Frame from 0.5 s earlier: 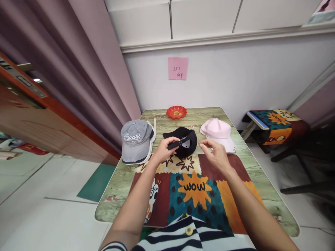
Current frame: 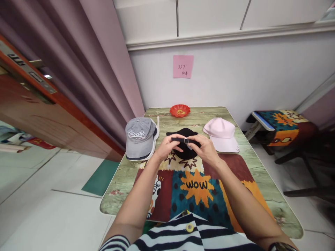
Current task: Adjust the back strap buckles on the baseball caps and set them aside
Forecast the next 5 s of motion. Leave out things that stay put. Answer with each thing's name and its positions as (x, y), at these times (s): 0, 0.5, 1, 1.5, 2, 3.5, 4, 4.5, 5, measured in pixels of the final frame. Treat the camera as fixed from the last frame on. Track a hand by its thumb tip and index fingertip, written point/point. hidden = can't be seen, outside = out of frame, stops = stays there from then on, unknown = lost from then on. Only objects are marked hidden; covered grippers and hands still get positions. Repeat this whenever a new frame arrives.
left hand: (182, 140)/(184, 139) (184, 143)/(186, 142) (185, 143)/(185, 143) (184, 142)/(183, 141) (187, 145)/(191, 140) (187, 146)/(185, 141) (187, 146)/(187, 142) (186, 146)/(183, 140) (182, 148)/(181, 140)
right hand: (189, 144)/(186, 140) (189, 144)/(186, 141) (190, 144)/(187, 141) (191, 142)/(189, 139) (192, 140)/(191, 144) (189, 143)/(187, 141) (193, 140)/(191, 141) (197, 141)/(195, 144) (198, 150)/(199, 138)

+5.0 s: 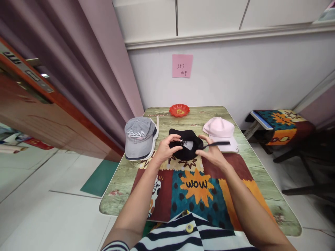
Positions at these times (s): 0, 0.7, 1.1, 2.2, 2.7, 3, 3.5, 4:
black baseball cap: (186, 144) (191, 159) (187, 172) hidden (141, 137) (143, 137) (139, 136) (139, 136)
left hand: (182, 147)/(181, 139) (165, 121)/(172, 123) (170, 165)/(173, 164) unknown
right hand: (198, 149)/(199, 137) (206, 132)/(202, 131) (202, 148)/(199, 147) (184, 158)/(181, 156) (184, 159)/(182, 156) (185, 158)/(182, 156) (216, 137)/(216, 138) (221, 123)/(225, 121)

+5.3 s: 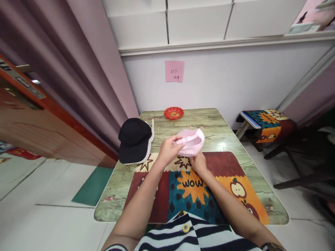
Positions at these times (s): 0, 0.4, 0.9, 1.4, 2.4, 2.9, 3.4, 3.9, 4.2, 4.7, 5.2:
pink baseball cap: (190, 142) (181, 147) (177, 147) (177, 146) (179, 145) (178, 147) (179, 147) (179, 146) (180, 147) (182, 146) (176, 147)
right hand: (191, 154)/(191, 148) (196, 148)/(195, 144) (183, 148)/(181, 146) (184, 147)/(184, 149) (185, 147)/(183, 146) (186, 147)/(187, 149) (184, 147)/(186, 150) (182, 150)/(184, 152) (187, 145)/(185, 148) (197, 142)/(194, 145) (194, 155)/(191, 147)

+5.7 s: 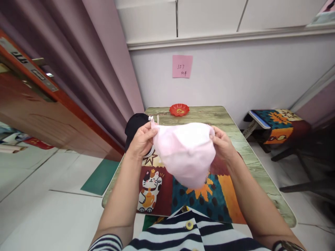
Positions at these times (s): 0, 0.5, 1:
pink baseball cap: (186, 152) (194, 156) (168, 118)
left hand: (160, 131)/(160, 129) (173, 153)/(179, 156) (157, 130)/(155, 125)
right hand: (205, 137)/(205, 135) (203, 144)/(200, 140) (205, 146)/(199, 145)

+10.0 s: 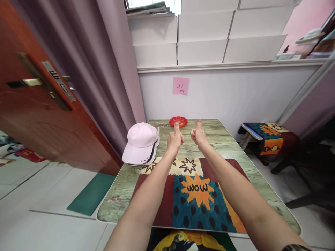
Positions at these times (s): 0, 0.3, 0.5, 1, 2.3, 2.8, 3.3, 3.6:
pink baseball cap: (140, 142) (140, 142) (140, 142) (140, 142) (140, 142) (142, 142) (155, 133) (182, 135)
left hand: (176, 124)/(184, 141) (175, 126)/(183, 144) (176, 127)/(184, 146) (179, 133)/(185, 149) (127, 165)/(124, 170) (135, 160)/(133, 163) (151, 154)/(148, 154) (174, 156)/(172, 153)

